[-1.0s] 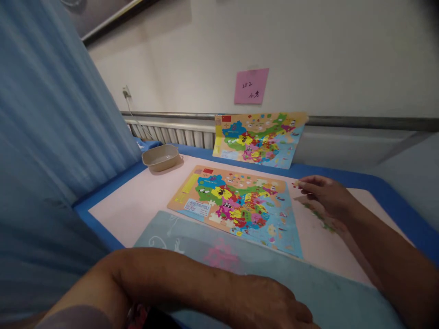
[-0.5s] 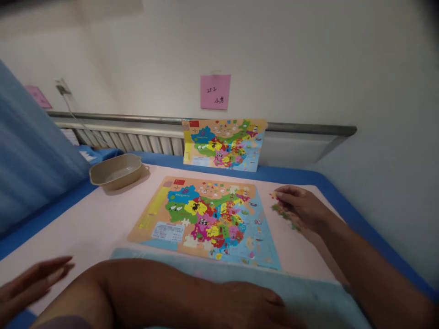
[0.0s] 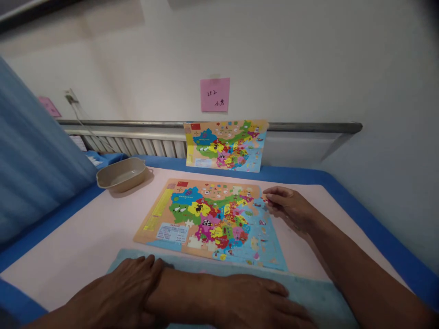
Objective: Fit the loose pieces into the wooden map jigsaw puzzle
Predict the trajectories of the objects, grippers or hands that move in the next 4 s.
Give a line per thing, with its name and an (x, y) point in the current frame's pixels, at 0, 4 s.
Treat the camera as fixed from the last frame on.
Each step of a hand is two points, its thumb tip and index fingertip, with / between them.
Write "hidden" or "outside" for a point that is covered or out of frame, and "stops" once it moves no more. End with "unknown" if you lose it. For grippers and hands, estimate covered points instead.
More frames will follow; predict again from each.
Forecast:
orange and red puzzle piece: (264, 196) (220, 249)
left hand: outside (210, 268)/(211, 275)
right hand: (263, 195)/(265, 194) (223, 248)/(226, 250)

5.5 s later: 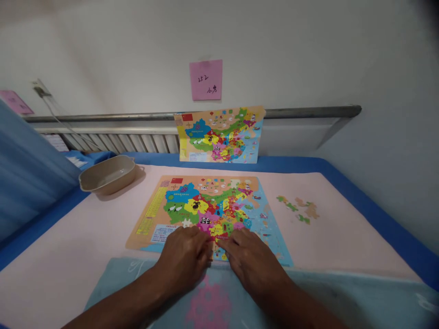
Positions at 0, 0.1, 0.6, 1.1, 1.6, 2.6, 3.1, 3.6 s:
left hand: (206, 243)/(205, 251) (209, 244)/(207, 254) (207, 250)/(208, 259) (207, 245)/(204, 256) (187, 223)/(187, 231) (181, 233)/(180, 239) (187, 227)/(189, 229) (180, 219)/(182, 221)
right hand: (226, 249)/(220, 250) (225, 250)/(219, 250) (225, 250)/(219, 252) (224, 251)/(218, 252) (229, 241)/(226, 246) (226, 248)/(227, 256) (264, 214)/(253, 203) (290, 196)/(287, 202)

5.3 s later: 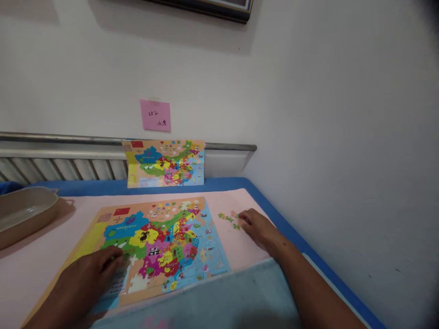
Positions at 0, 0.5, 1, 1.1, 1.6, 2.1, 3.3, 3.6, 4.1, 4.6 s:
green and orange puzzle piece: (222, 216) (222, 216) (222, 216) (222, 216) (222, 216) (220, 215) (151, 293) (145, 285) (137, 268) (138, 275)
left hand: (122, 255)/(122, 258) (120, 254)/(123, 256) (117, 256)/(118, 261) (119, 256)/(120, 261) (123, 254)/(123, 257) (119, 256)/(119, 262) (149, 294)/(148, 292) (140, 283)/(143, 280) (131, 273)/(139, 272) (128, 275)/(140, 273)
right hand: (244, 224)/(240, 224) (239, 226)/(235, 230) (237, 226)/(237, 230) (239, 229)/(235, 231) (243, 211)/(237, 212) (223, 214)/(221, 216) (154, 286)/(160, 287) (157, 276)/(155, 280) (166, 277)/(160, 285) (164, 278)/(161, 286)

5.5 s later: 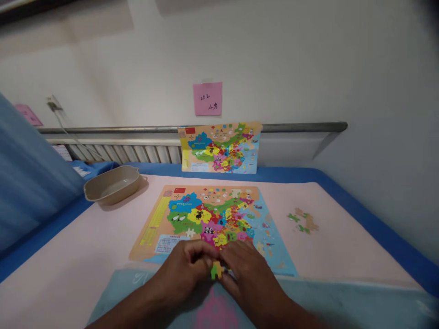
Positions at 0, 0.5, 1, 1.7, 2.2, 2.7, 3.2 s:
green and orange puzzle piece: (217, 270) (215, 257) (216, 259) (190, 234) (198, 247) (179, 244) (182, 254)
left hand: (212, 262)/(218, 260) (217, 258)/(215, 253) (207, 260)/(212, 261) (191, 234)/(186, 241) (193, 240)/(190, 251) (175, 241)/(172, 247) (174, 251)/(170, 262)
right hand: (218, 269)/(218, 268) (219, 260)/(216, 261) (221, 256)/(217, 266) (222, 253)/(220, 261) (226, 252)/(222, 259) (226, 252)/(222, 260) (254, 254)/(252, 261)

